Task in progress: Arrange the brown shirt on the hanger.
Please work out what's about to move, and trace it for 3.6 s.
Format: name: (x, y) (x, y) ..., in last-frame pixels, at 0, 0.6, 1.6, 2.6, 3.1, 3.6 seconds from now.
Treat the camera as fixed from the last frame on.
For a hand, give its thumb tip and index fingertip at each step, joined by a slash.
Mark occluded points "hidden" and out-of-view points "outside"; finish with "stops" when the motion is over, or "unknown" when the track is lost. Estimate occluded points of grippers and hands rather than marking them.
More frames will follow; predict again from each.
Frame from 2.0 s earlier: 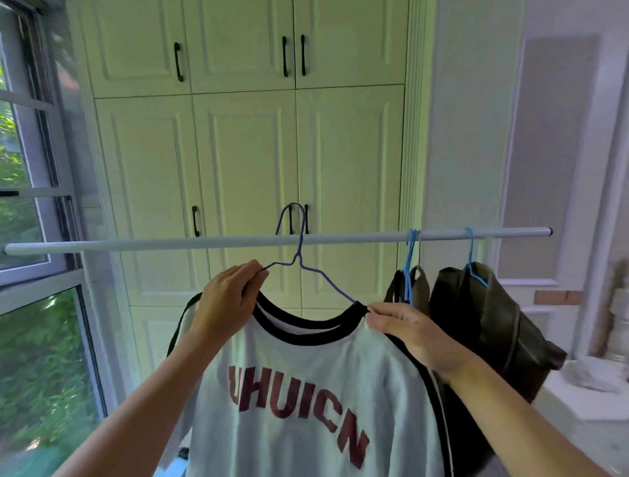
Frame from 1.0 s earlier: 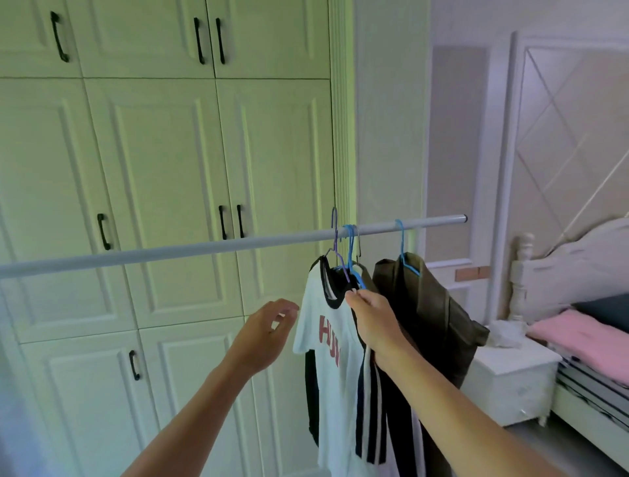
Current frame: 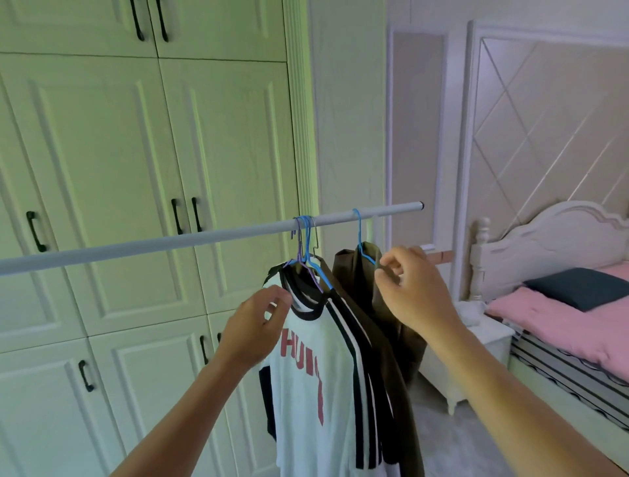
brown collared shirt on blue hanger: (383, 315) (391, 316) (450, 332) (510, 426) outside outside
left hand: (285, 296)/(293, 302) (381, 299)/(371, 313) (377, 305)/(368, 292) (441, 348)/(420, 362) (253, 382)/(265, 353) outside
right hand: (379, 268)/(380, 263) (384, 272)/(390, 286) (494, 265)/(499, 274) (575, 302)/(572, 306) (309, 356)/(301, 334) (104, 397)/(88, 404)

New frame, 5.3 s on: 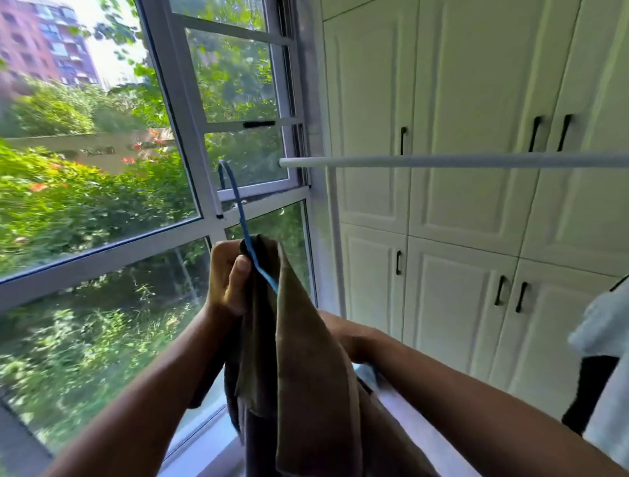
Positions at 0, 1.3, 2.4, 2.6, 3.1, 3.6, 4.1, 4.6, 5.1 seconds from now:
brown collared shirt on blue hanger: (300, 384) (315, 379) (384, 403) (396, 404) (396, 368) (415, 359) (429, 360) (461, 374) (567, 385)
left hand: (246, 246)/(265, 264) (277, 237)/(251, 261) (371, 271)/(353, 274) (388, 271)/(371, 279) (361, 228)/(349, 237) (384, 222)/(362, 233) (377, 231)/(349, 244) (391, 235)/(373, 257) (503, 219)/(471, 233)
right hand: (290, 334)/(285, 332) (456, 387)/(449, 386) (451, 276)/(453, 264) (426, 293)/(434, 261) (499, 244)/(491, 241) (499, 228)/(514, 247) (526, 215)/(554, 240) (572, 264)/(571, 295) outside

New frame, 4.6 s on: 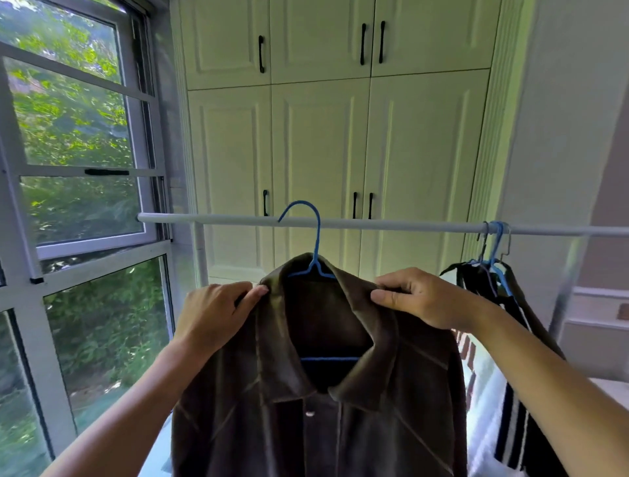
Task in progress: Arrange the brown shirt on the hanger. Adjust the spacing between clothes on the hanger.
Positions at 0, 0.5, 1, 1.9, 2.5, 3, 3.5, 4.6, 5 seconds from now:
white printed T-shirt on purple hanger: (491, 388) (491, 388) (491, 388) (491, 388) (507, 384) (513, 369) (453, 342) (301, 321) (290, 320)
brown collared shirt on blue hanger: (319, 388) (380, 379) (442, 357) (448, 363) (454, 366) (454, 363) (400, 335) (245, 313) (237, 315)
left hand: (260, 283)/(246, 305) (338, 266)/(320, 277) (386, 276)/(379, 285) (446, 305)/(443, 323) (457, 308)/(446, 322) (450, 302)/(446, 322) (391, 285)/(388, 303) (242, 282)/(228, 298) (228, 288)/(213, 305)
right hand: (372, 292)/(375, 312) (430, 281)/(412, 294) (461, 251)/(458, 278) (486, 290)/(478, 298) (509, 343)/(514, 332) (518, 316)/(516, 317) (454, 301)/(468, 314) (309, 296)/(316, 304) (291, 299)/(299, 308)

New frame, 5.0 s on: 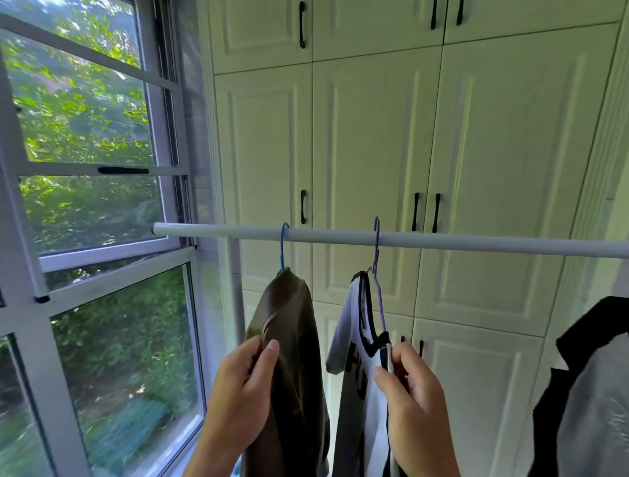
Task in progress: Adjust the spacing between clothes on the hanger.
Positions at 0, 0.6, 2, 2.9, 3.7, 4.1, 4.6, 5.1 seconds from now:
white printed T-shirt on purple hanger: (364, 388) (361, 399) (373, 421) stops
brown collared shirt on blue hanger: (287, 384) (288, 390) (314, 392) stops
grey shirt with black sleeves on blue hanger: (590, 403) (590, 403) (590, 403) (590, 403) (512, 442) (476, 417) (425, 406) (435, 415)
left hand: (274, 344)/(253, 377) (280, 362)/(252, 397) (295, 361)/(286, 388) outside outside (605, 365)/(608, 400) (514, 361)/(516, 395) (495, 377)/(490, 412)
right hand: (376, 367)/(394, 387) (368, 388)/(397, 406) (427, 374)/(433, 383) outside outside outside outside/(628, 363) outside/(595, 377)

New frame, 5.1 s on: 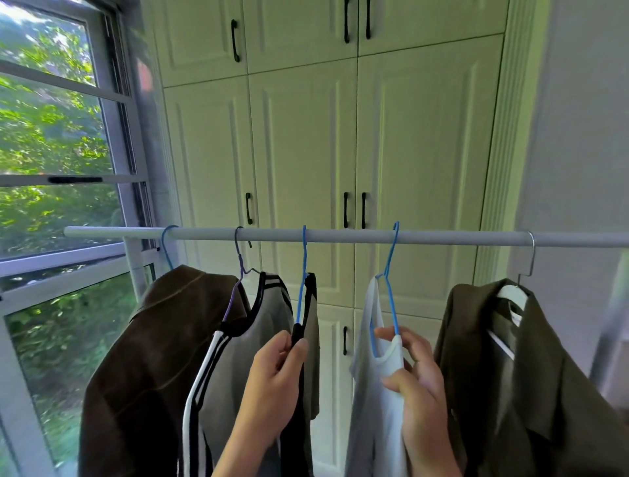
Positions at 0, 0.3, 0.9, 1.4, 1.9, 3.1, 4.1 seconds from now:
plain white top on blue hanger: (378, 388) (379, 397) (400, 395) (413, 397) (385, 390) (385, 397) (403, 399)
dark olive jacket on white hanger: (516, 388) (516, 388) (516, 388) (515, 410) (485, 398) (483, 401) (474, 403)
left hand: (302, 341)/(284, 367) (305, 345)/(287, 373) (387, 342)/(370, 321) (402, 328)/(416, 337) (378, 328)/(390, 347) (380, 328)/(393, 348) (394, 329)/(405, 346)
right hand: (386, 388)/(373, 337) (376, 384)/(367, 345) (537, 358)/(557, 337) (528, 392)/(535, 390) (478, 377)/(482, 367) (474, 373)/(482, 363) (477, 363)/(489, 362)

